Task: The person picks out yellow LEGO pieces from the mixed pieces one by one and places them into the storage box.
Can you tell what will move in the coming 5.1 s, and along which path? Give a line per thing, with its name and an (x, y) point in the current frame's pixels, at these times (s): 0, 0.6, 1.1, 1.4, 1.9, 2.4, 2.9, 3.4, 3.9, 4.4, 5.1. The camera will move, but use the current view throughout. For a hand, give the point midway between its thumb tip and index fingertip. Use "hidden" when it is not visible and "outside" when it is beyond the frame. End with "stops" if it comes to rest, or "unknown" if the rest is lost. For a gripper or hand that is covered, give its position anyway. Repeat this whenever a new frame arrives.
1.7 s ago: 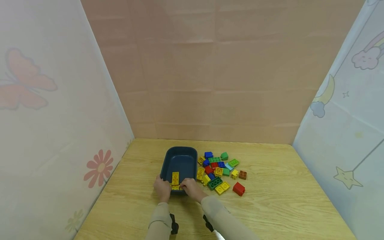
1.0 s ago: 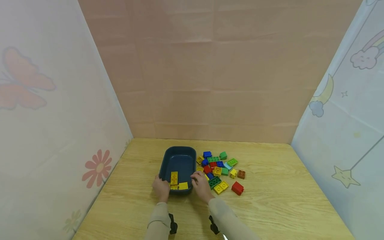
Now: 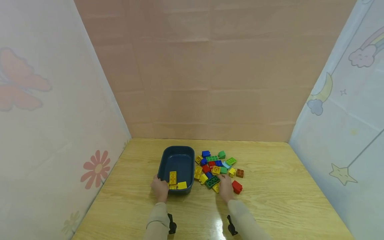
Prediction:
yellow square LEGO brick: (222, 184) (221, 184) (220, 184) (219, 184) (219, 184) (219, 179) (204, 171) (189, 172) (180, 186) (175, 187) (173, 187)
right hand: (222, 182) (225, 185) (225, 187) (224, 189) (224, 190) (220, 181) (205, 173) (189, 177) (179, 190) (178, 192) (181, 188)

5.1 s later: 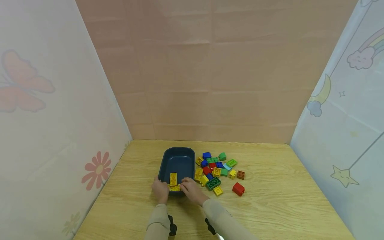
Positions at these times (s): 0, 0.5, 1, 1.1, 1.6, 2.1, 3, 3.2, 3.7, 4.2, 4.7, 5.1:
yellow LEGO piece with round underside: (218, 191) hidden hidden hidden (217, 189) (219, 181) (197, 177) (194, 179) (183, 185) (182, 187) stops
right hand: (182, 189) (209, 180) (218, 183) (219, 183) (222, 186) (222, 183) (197, 180) (194, 182) (186, 190) (184, 191) (184, 193) (183, 195)

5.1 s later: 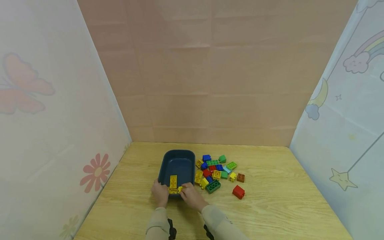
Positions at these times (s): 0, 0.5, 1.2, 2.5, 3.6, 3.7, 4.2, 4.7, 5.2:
right hand: (183, 197) (183, 199) (183, 196) (208, 181) (228, 180) (229, 180) (233, 180) stops

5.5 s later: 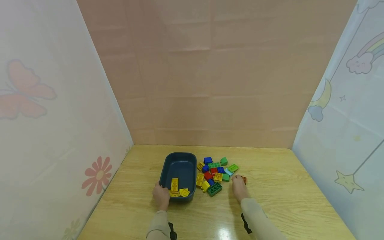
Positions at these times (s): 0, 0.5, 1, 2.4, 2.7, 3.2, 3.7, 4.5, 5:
small yellow LEGO brick: (233, 177) (231, 175) (228, 172) (202, 173) (199, 173) (193, 176) (191, 180) hidden hidden
right hand: (236, 184) (233, 180) (229, 176) (204, 174) (201, 176) (195, 180) (192, 184) (191, 189) (192, 193)

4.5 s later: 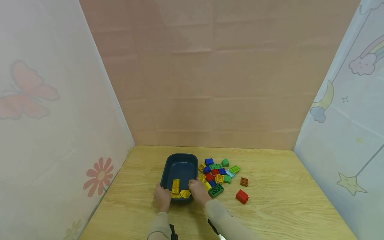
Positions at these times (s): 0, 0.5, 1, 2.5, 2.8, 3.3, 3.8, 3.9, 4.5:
right hand: (193, 190) (193, 194) (194, 196) (205, 184) (207, 188) stops

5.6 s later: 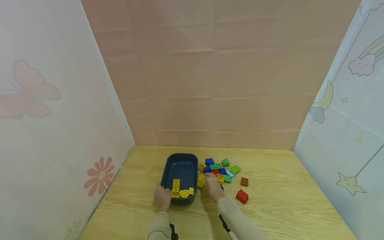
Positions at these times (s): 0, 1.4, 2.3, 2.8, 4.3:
curved yellow LEGO brick: (203, 180) (186, 181) stops
right hand: (208, 181) (188, 184) (188, 188) (189, 189) (195, 183)

